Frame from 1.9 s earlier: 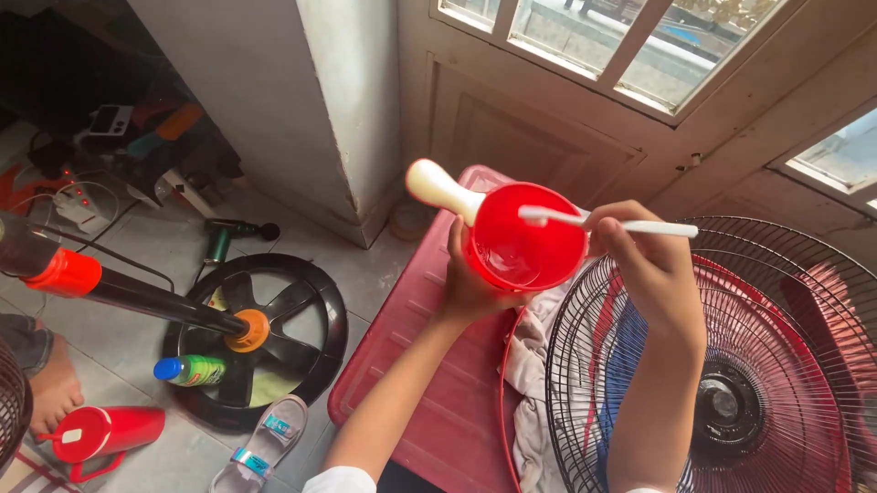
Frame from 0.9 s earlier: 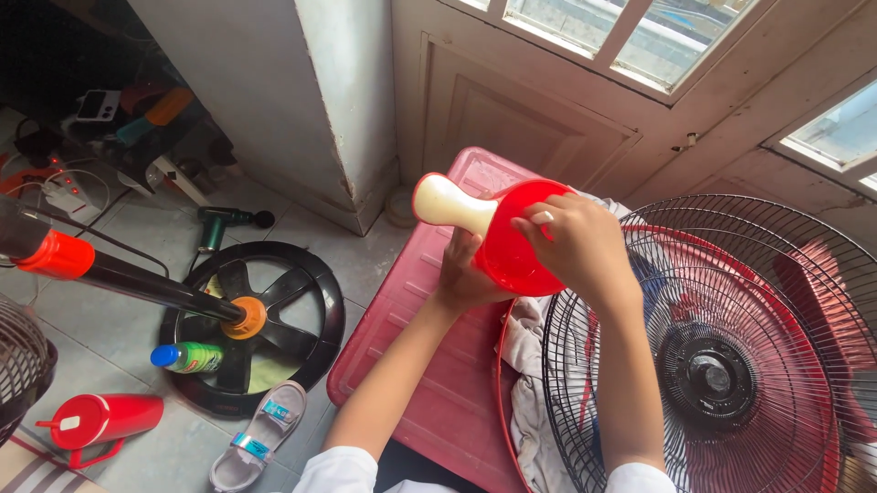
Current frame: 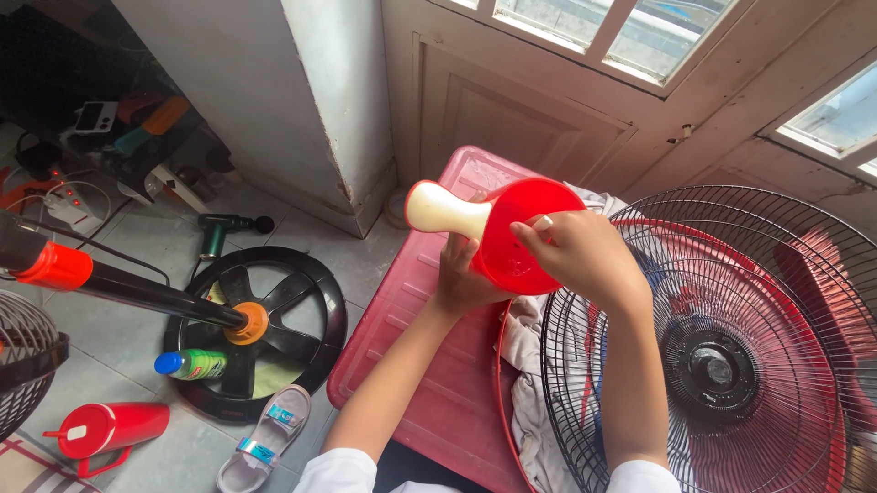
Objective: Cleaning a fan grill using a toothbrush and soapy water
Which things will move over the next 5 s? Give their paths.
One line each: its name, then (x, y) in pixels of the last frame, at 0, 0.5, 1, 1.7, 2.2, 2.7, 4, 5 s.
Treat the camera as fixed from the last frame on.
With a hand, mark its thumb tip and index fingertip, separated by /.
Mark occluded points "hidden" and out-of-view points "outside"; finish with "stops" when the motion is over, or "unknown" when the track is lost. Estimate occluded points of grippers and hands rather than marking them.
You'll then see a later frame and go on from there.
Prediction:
white toothbrush: (536, 230) (529, 227) (522, 236) (523, 235) (533, 229) (536, 233) (539, 235) (554, 291)
left hand: (530, 277)/(479, 249) (529, 266)/(483, 249) (529, 267)/(482, 240) (533, 267)/(489, 237) (531, 266)/(487, 240) (533, 264)/(485, 244) (534, 275)/(494, 219) (529, 273)/(462, 199)
right hand: (521, 229)/(539, 257) (519, 229)/(528, 248) (513, 241)/(527, 257) (515, 238)/(523, 248) (528, 230)/(539, 241) (531, 234)/(540, 244) (537, 232)/(529, 234) (576, 309)/(572, 314)

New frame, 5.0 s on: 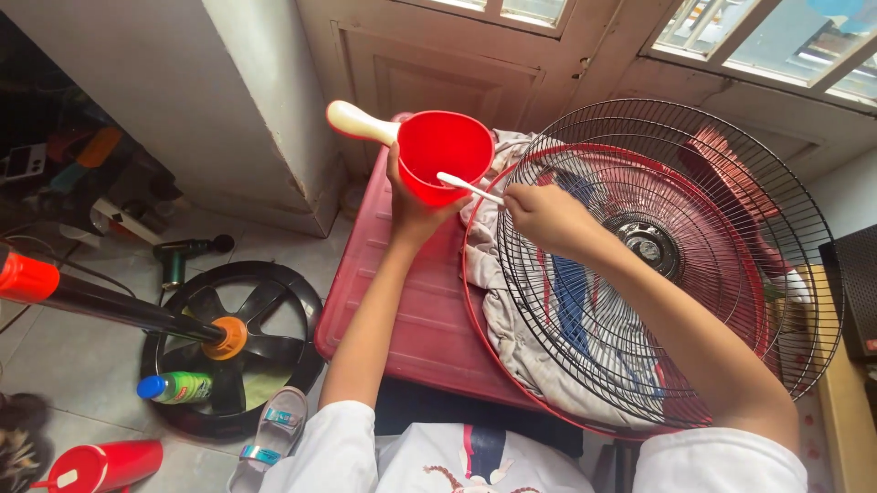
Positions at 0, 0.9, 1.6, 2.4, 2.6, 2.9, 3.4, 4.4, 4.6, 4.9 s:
white toothbrush: (488, 196) (485, 186) (667, 200) (620, 253) (698, 225) (670, 229) (617, 257) (698, 221) (698, 221) (636, 204)
black wire fan grill: (650, 252) (650, 252) (650, 252) (639, 261) stops
left hand: (469, 196)/(395, 140) (467, 195)/(392, 140) (476, 234)/(452, 222) (530, 280)/(518, 258) (533, 280)/(521, 259) (531, 280)/(518, 260) (530, 279)/(518, 260) (517, 280)/(515, 267) (525, 285)/(510, 269) (527, 290)/(515, 269)
right hand: (507, 202)/(508, 213) (504, 188)/(516, 210) (677, 201)/(682, 227) (630, 251)/(636, 273) (700, 228)/(708, 248) (678, 230)/(688, 251) (624, 259)/(635, 270) (707, 220)/(724, 247) (707, 224)/(718, 241) (637, 209)/(645, 228)

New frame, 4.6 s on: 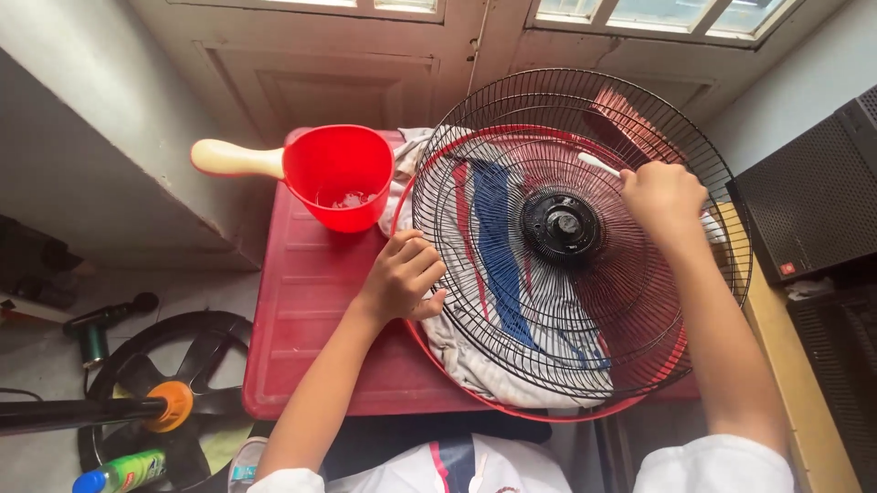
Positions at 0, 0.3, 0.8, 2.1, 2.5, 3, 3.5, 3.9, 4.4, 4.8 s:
white toothbrush: (618, 174) (556, 169) (530, 248) (657, 195) (529, 193) (548, 257) (548, 170) (667, 193) (712, 297) (572, 276)
left hand: (451, 288)/(435, 273) (454, 293)/(440, 272) (445, 301)/(456, 258) (485, 319)/(476, 316) (481, 327)/(469, 317) (478, 320)/(465, 315) (482, 315)/(465, 312) (481, 312)/(475, 308) (479, 310)/(473, 308) (483, 311)/(467, 309)
right hand: (626, 175)/(641, 190) (557, 174)/(571, 191) (544, 247)/(550, 254) (667, 196)/(678, 211) (535, 192)/(549, 210) (566, 256)/(575, 268) (557, 168)/(571, 175) (679, 191)/(694, 204) (730, 298)/(758, 317) (589, 275)/(597, 282)

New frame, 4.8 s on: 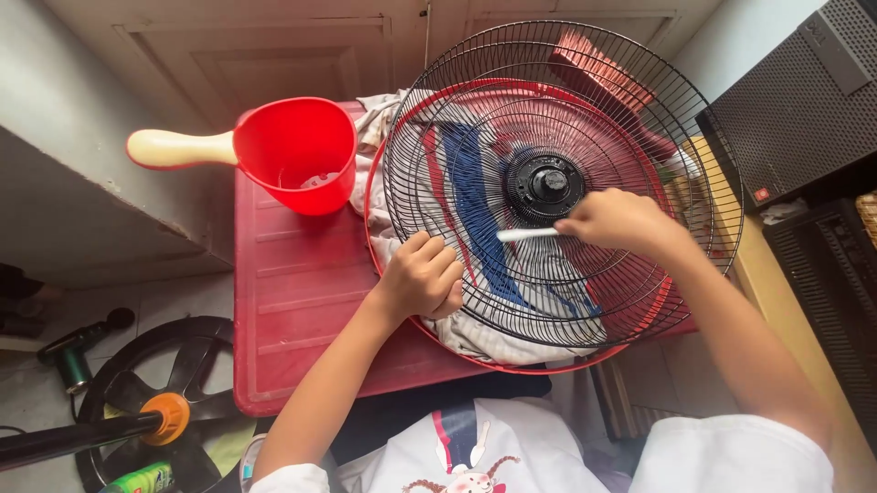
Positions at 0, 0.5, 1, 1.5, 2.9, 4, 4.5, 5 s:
red plastic dipper with cream handle: (296, 153) (296, 153) (296, 153) (296, 153) (296, 153) (295, 145) (289, 142) (297, 134)
white toothbrush: (548, 231) (519, 174) (535, 222) (527, 183) (491, 170) hidden (343, 126) (478, 104)
left hand: (463, 276)/(447, 277) (461, 275)/(446, 275) (460, 272)/(445, 274) (458, 272)/(442, 273) (430, 248)/(411, 233) (345, 177)/(253, 135) (343, 173)/(260, 135) (359, 181)/(246, 159)
right hand: (564, 227)/(573, 234) (532, 170)/(543, 186) (554, 216)/(577, 230) (541, 181)/(556, 198) (509, 172)/(528, 173) (330, 124)/(337, 128) (358, 113)/(390, 130) (495, 100)/(505, 122)

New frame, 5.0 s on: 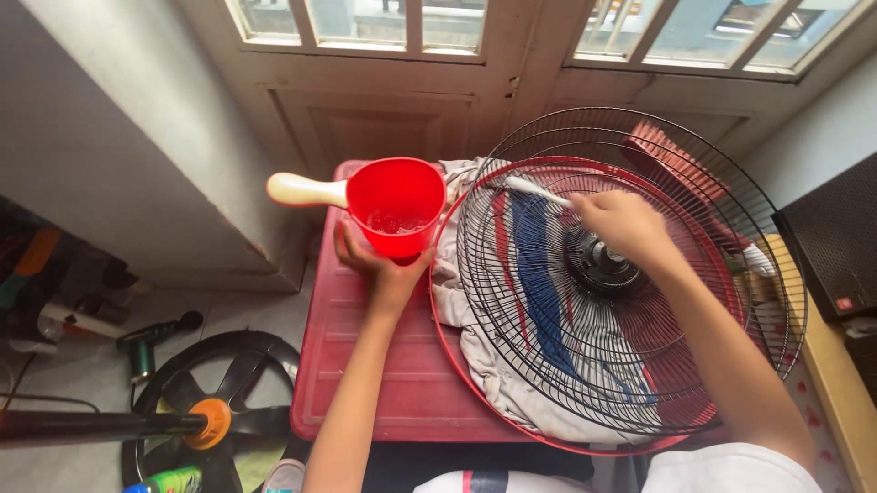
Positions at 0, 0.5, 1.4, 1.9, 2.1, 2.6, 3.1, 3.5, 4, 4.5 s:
white toothbrush: (555, 199) (619, 236) (585, 257) (639, 228) (579, 272) (606, 265) (627, 311) (677, 289) (635, 312) (639, 310)
left hand: (435, 249)/(348, 218) (484, 294)/(482, 298) (486, 294)/(482, 301) (488, 294)/(483, 299) (487, 296)/(482, 301) (486, 296)/(481, 301) (484, 300)/(488, 296) stops
right hand: (572, 199)/(578, 217) (634, 239)/(642, 256) (603, 257)/(609, 278) (653, 238)/(655, 256) (598, 272)/(607, 294) (626, 264)/(634, 286) (651, 307)/(672, 329) (698, 290)/(704, 311) (657, 308)/(672, 326) (663, 308)/(675, 326)

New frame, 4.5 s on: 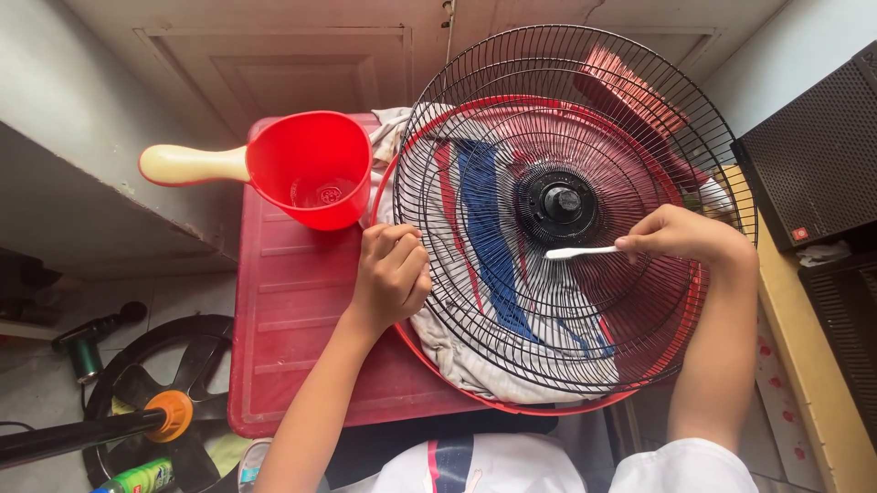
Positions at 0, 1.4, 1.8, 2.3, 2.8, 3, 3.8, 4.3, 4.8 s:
white toothbrush: (598, 251) (599, 247) (595, 245) (572, 280) (592, 236) (572, 272) (571, 271) (599, 207) (624, 233)
left hand: (425, 266)/(428, 261) (429, 265)/(432, 260) (428, 264)/(432, 258) (432, 259)/(428, 265) (426, 264)/(428, 260) (425, 266)/(429, 259) (424, 262)/(428, 257) (450, 286)/(446, 255) (468, 310)/(444, 273)
right hand: (622, 246)/(635, 263) (622, 243)/(636, 255) (623, 242)/(627, 242) (594, 269)/(606, 286) (615, 232)/(627, 231) (594, 265)/(602, 268) (594, 269)/(606, 277) (628, 214)/(631, 215) (657, 247)/(653, 274)

